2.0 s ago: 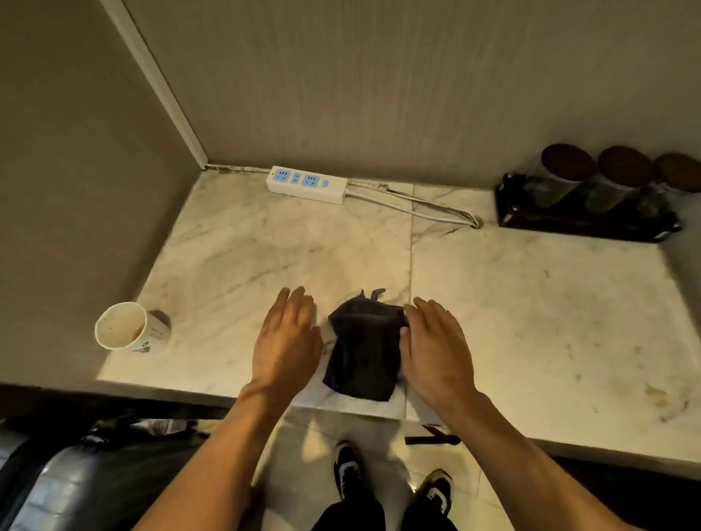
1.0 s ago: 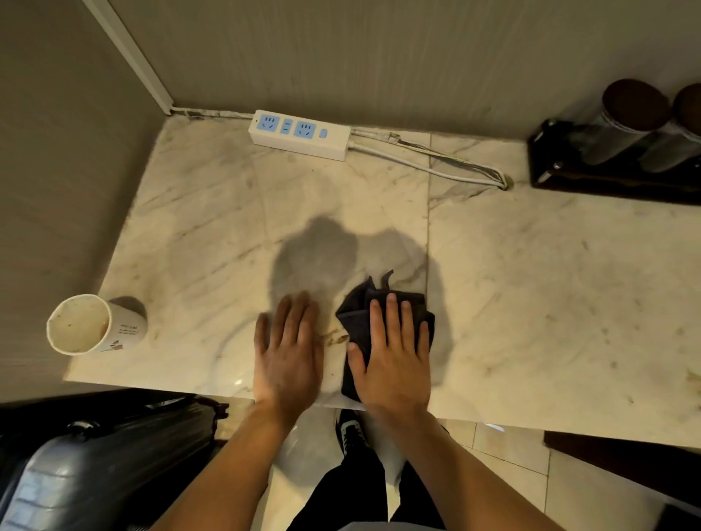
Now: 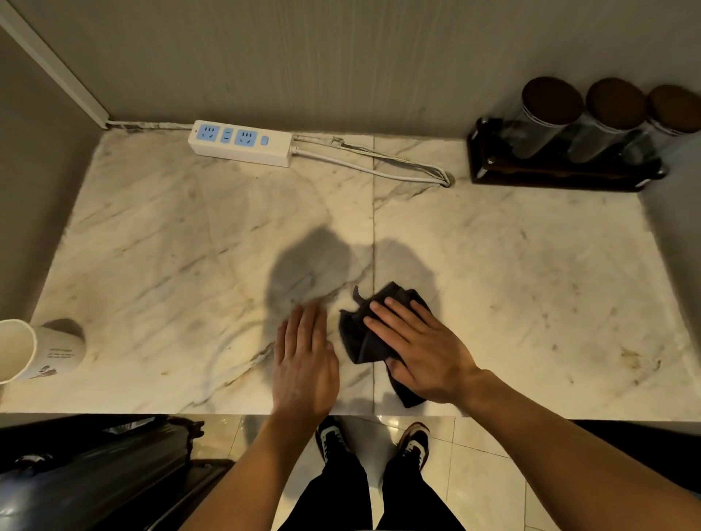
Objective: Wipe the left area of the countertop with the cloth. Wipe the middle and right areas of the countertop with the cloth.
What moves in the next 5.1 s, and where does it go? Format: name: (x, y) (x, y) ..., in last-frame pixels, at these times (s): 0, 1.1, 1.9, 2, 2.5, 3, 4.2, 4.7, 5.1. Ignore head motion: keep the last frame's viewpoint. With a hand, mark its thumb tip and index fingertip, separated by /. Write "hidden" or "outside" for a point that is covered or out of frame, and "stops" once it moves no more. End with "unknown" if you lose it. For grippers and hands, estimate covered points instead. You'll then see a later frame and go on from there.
dark gray cloth: (386, 333) (393, 225) (440, 233) (446, 244) (451, 300) (454, 347) (486, 313) (477, 252) (486, 217)
left hand: (326, 342)/(316, 306) (372, 335)/(353, 303) (372, 333)/(353, 303) (371, 333)/(354, 302) (373, 331)/(354, 297) (377, 330)/(354, 298) (427, 319)/(399, 293) stops
right hand: (389, 356)/(370, 314) (377, 237)/(387, 201) (423, 231)/(458, 216) (426, 240)/(462, 226) (430, 298)/(470, 283) (430, 346)/(461, 322) (480, 330)/(468, 288) (467, 267)/(463, 230) (471, 221)/(483, 193)

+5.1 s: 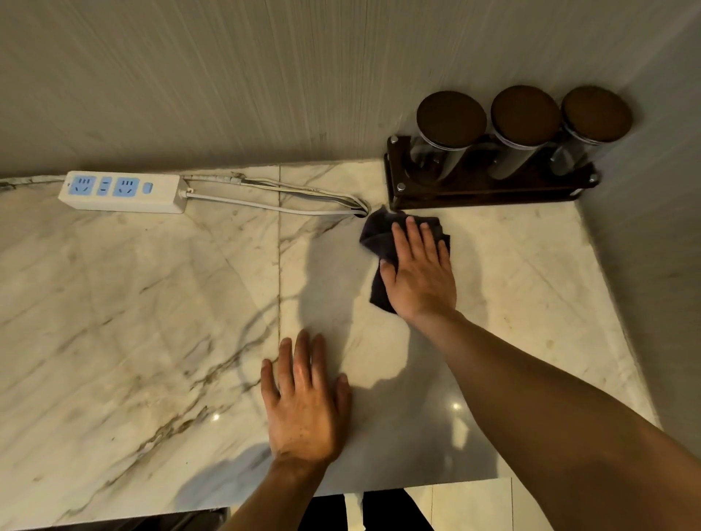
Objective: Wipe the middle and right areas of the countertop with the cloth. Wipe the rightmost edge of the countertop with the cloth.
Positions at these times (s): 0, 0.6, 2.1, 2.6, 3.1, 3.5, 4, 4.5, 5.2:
dark gray cloth: (402, 251) (435, 275) (463, 406) (452, 331) (453, 251) (479, 246) (497, 289) (505, 376) (517, 414)
left hand: (340, 377)/(311, 344) (339, 378)/(314, 343) (377, 373)/(359, 335) (393, 362)/(364, 326) (394, 364)/(364, 329) (393, 363)/(364, 329) (394, 363)/(364, 327) (395, 362)/(367, 323) (427, 369)/(402, 332)
right hand: (388, 255)/(401, 221) (416, 272)/(455, 255) (464, 430)/(449, 377) (453, 347)/(437, 303) (441, 259)/(446, 222) (461, 243)/(489, 218) (478, 286)/(518, 270) (486, 369)/(528, 350) (509, 433)/(506, 379)

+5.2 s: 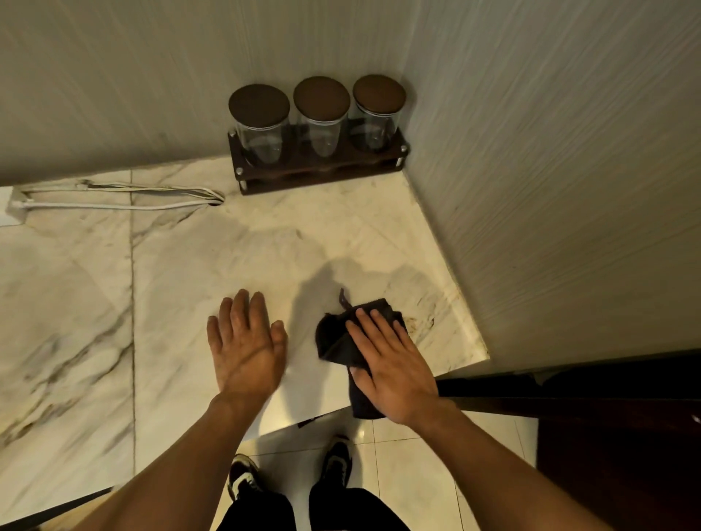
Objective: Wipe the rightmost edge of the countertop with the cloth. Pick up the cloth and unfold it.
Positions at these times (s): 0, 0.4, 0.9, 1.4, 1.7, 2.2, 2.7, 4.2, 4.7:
dark gray cloth: (361, 346) (357, 317) (341, 247) (349, 209) (368, 206) (384, 221) (404, 260) (435, 449) (342, 483)
left hand: (276, 322)/(255, 297) (291, 319)/(265, 296) (292, 318)/(266, 301) (293, 323)/(266, 300) (292, 322)/(266, 300) (291, 321)/(264, 299) (290, 322)/(265, 297) (306, 351)/(294, 316) (308, 413)/(320, 415)
right hand: (356, 363)/(351, 319) (362, 334)/(340, 295) (342, 261)/(328, 227) (335, 210)/(346, 183) (349, 204)/(375, 185) (364, 218)/(400, 204) (393, 257)/(423, 241) (454, 424)/(425, 406) (352, 429)/(313, 447)

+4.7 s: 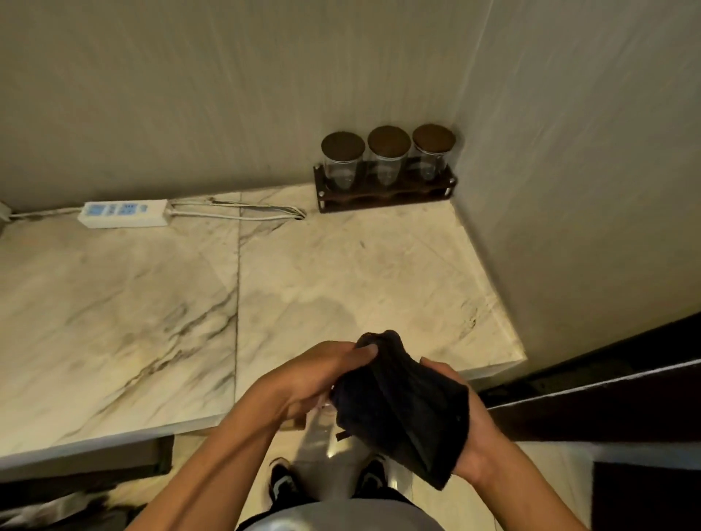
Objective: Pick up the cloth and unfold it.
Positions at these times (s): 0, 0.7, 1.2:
dark gray cloth: (401, 407) (224, 369) (182, 360)
left hand: (379, 350)/(384, 364) (176, 355)/(199, 353) (142, 389)/(140, 378)
right hand: (411, 364)/(379, 381) (259, 374)/(245, 344) (214, 322)/(204, 303)

